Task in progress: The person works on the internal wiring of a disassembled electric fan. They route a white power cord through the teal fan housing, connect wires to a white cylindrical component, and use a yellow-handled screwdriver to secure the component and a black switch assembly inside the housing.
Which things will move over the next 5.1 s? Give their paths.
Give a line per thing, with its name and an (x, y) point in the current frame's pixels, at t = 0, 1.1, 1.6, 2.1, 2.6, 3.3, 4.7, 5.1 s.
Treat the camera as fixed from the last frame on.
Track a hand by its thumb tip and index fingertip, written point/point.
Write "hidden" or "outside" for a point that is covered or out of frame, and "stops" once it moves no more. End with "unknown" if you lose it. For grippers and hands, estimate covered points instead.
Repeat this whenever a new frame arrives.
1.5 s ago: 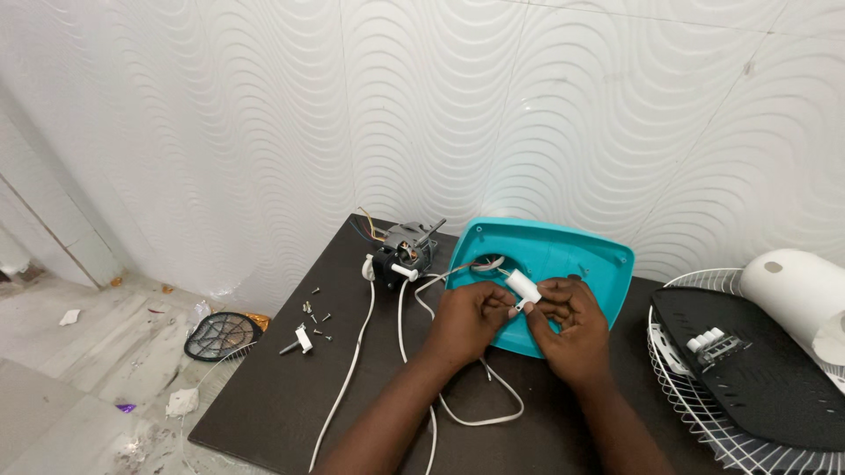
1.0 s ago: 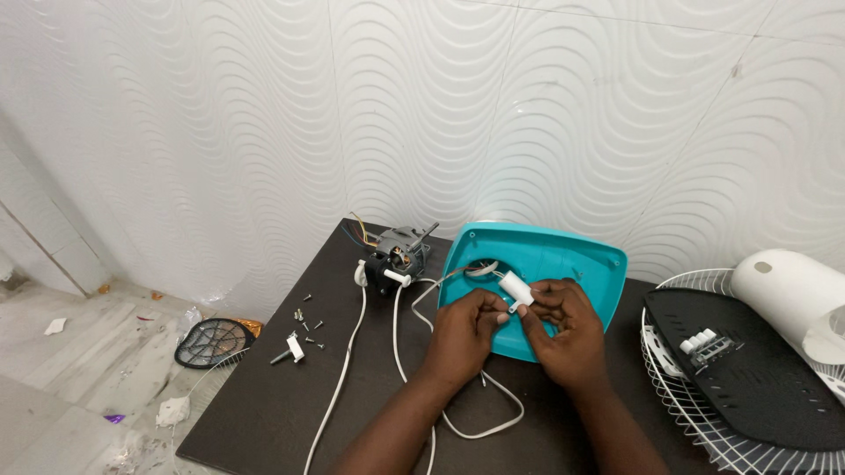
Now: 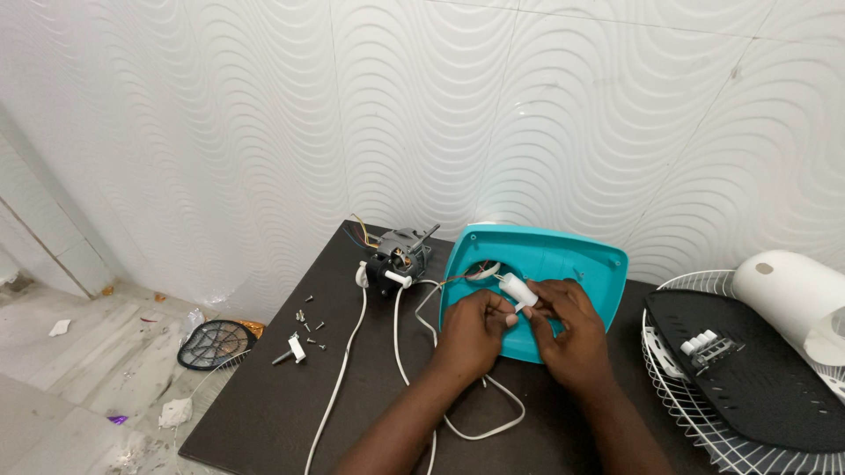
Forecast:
left hand: (513, 316)/(509, 314) (514, 317)/(511, 312) (517, 317)/(510, 304) (520, 321)/(520, 313) (515, 321)/(512, 312) (517, 321)/(514, 312) (518, 317)/(511, 313) (503, 308)/(500, 298)

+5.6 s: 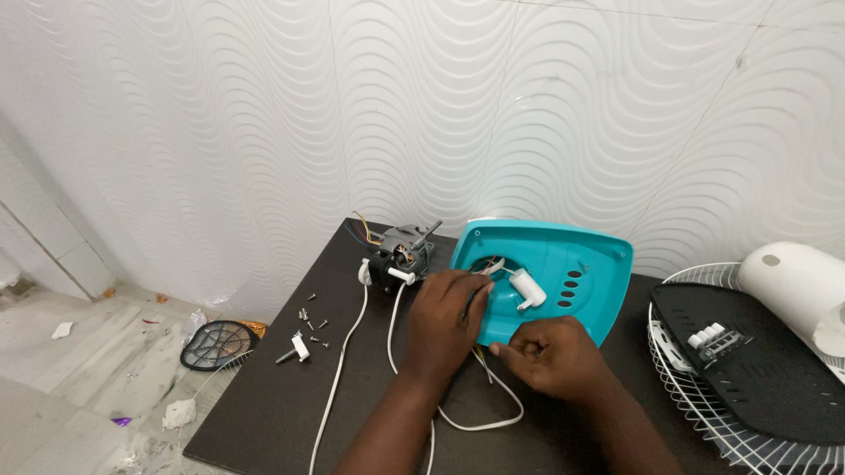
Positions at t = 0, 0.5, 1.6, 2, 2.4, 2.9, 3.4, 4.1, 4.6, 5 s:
teal fan base housing: (541, 284) (536, 286) (537, 289) (558, 289) (554, 289) (551, 288) stops
white cylindrical capacitor: (527, 286) (527, 286) (527, 286) (549, 291) stops
yellow-handled screwdriver: (479, 356) (476, 357) (596, 344) (593, 340) (589, 342) (592, 343) (586, 346) (564, 355) (563, 355) (570, 350)
left hand: (489, 290)/(486, 280) (460, 274)/(451, 266) (497, 301)/(484, 263) (516, 307)/(521, 266) (532, 322)/(530, 272) (547, 319)/(535, 276) (527, 311)/(527, 274) (527, 318)/(528, 273) (512, 303)/(526, 271) (508, 302)/(527, 271)
right hand: (498, 354)/(520, 363) (498, 384)/(504, 379) (550, 335)/(554, 332) (559, 313)/(569, 297) (555, 317)/(567, 298) (555, 323)/(562, 295) (552, 327)/(562, 320) (551, 353)/(564, 340) (552, 353)/(562, 339) (554, 344)/(576, 346)

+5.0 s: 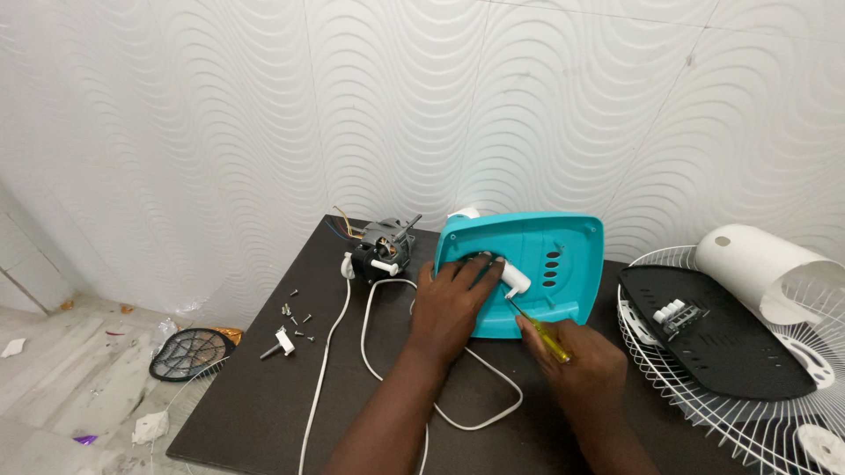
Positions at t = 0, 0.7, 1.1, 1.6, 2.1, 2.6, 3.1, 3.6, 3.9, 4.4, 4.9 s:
left hand: (481, 288)/(499, 259) (476, 290)/(499, 259) (474, 290)/(499, 259) (475, 289)/(498, 260) (476, 290)/(499, 259) (472, 292)/(499, 261) (474, 291)/(499, 261) (481, 293)/(497, 265) (479, 288)/(493, 266) (479, 289)/(491, 259) (495, 296)/(492, 277)
right hand: (525, 326)/(546, 327) (529, 347)/(525, 331) (522, 325)/(545, 335) (522, 336)/(531, 321) (513, 335)/(526, 320) (524, 330)/(553, 346) (519, 331)/(534, 319) (519, 327)/(532, 311) stops

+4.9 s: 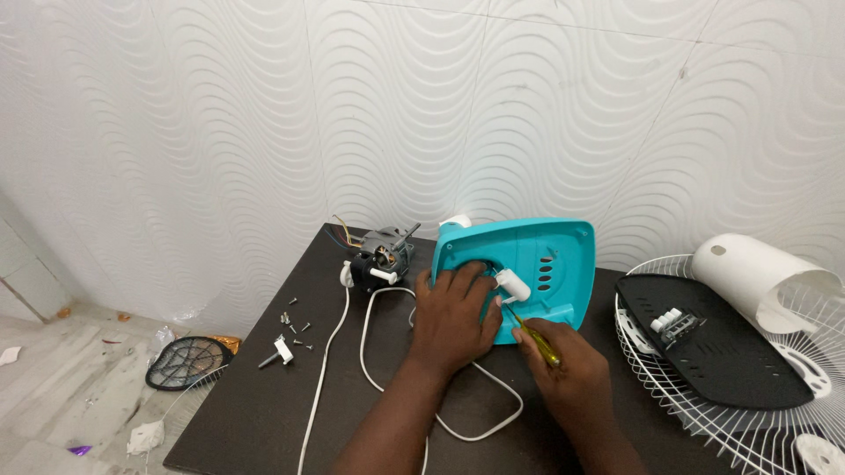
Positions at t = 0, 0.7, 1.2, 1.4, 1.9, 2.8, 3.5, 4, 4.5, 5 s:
left hand: (494, 304)/(491, 285) (483, 300)/(494, 276) (483, 299)/(494, 283) (484, 301)/(496, 282) (504, 311)/(487, 290) (500, 310)/(480, 292) (487, 304)/(483, 289) (477, 301)/(486, 288) (477, 300)/(487, 286) (484, 304)/(497, 290)
right hand: (518, 338)/(527, 324) (523, 340)/(529, 322) (522, 333)/(552, 358) (519, 335)/(533, 323) (524, 340)/(535, 328) (514, 341)/(534, 334) (520, 337)/(531, 324) (526, 333)/(546, 321) (524, 328)/(545, 340) (522, 329)/(539, 321)

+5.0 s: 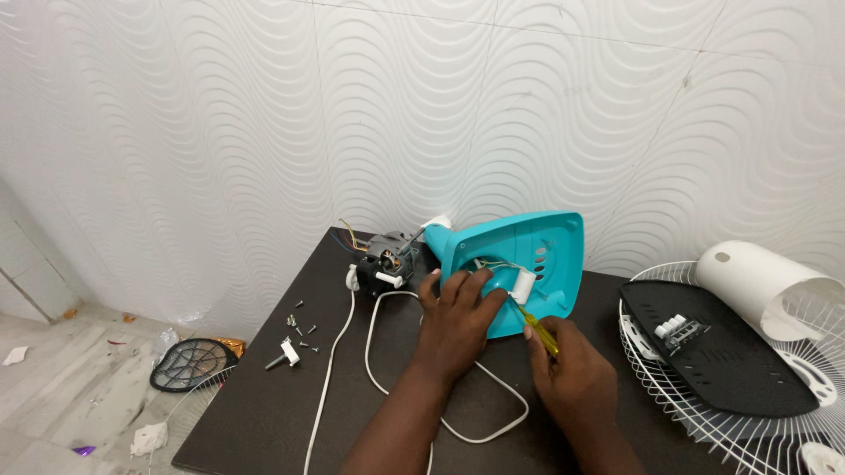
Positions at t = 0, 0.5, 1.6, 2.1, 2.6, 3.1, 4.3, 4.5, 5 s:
teal fan base housing: (510, 273) (509, 273) (518, 278) (519, 278) (517, 283) (525, 291) stops
yellow-handled screwdriver: (536, 327) (534, 322) (542, 327) (542, 332) (566, 334) (548, 340) (526, 349) (526, 346) (531, 344)
left hand: (489, 307)/(502, 293) (457, 281)/(447, 262) (463, 281)/(456, 258) (464, 281)/(459, 256) (453, 274)/(440, 243) (454, 273)/(444, 246) stops
right hand: (528, 332)/(545, 324) (530, 333)/(544, 320) (534, 329)/(551, 326) (532, 328)/(553, 349) (560, 330)/(565, 320) (537, 339)/(544, 323) (515, 351)/(522, 333) (510, 344)/(527, 329) (512, 335)/(531, 343)

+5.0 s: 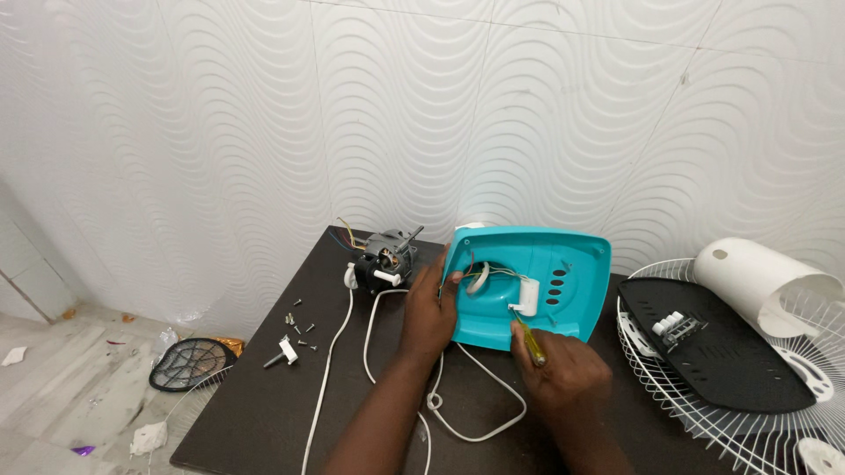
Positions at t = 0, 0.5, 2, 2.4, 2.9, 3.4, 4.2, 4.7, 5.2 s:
yellow-handled screwdriver: (529, 340) (581, 346) (590, 332) (590, 332) (591, 333) (517, 341) (497, 357) (511, 360) (515, 356)
left hand: (458, 271)/(449, 244) (459, 271)/(441, 243) (451, 281)/(438, 262) (459, 273)/(438, 261) (460, 273)/(446, 260) (457, 271)/(445, 261) (483, 289)/(474, 259) (516, 330)/(515, 322) (515, 336)/(510, 332)
right hand: (511, 331)/(529, 339) (579, 317)/(574, 344) (572, 311)/(571, 341) (570, 312)/(570, 338) (570, 313)/(569, 336) (494, 351)/(517, 345) (489, 370)/(504, 352) (500, 376)/(509, 351) (504, 366)/(512, 351)

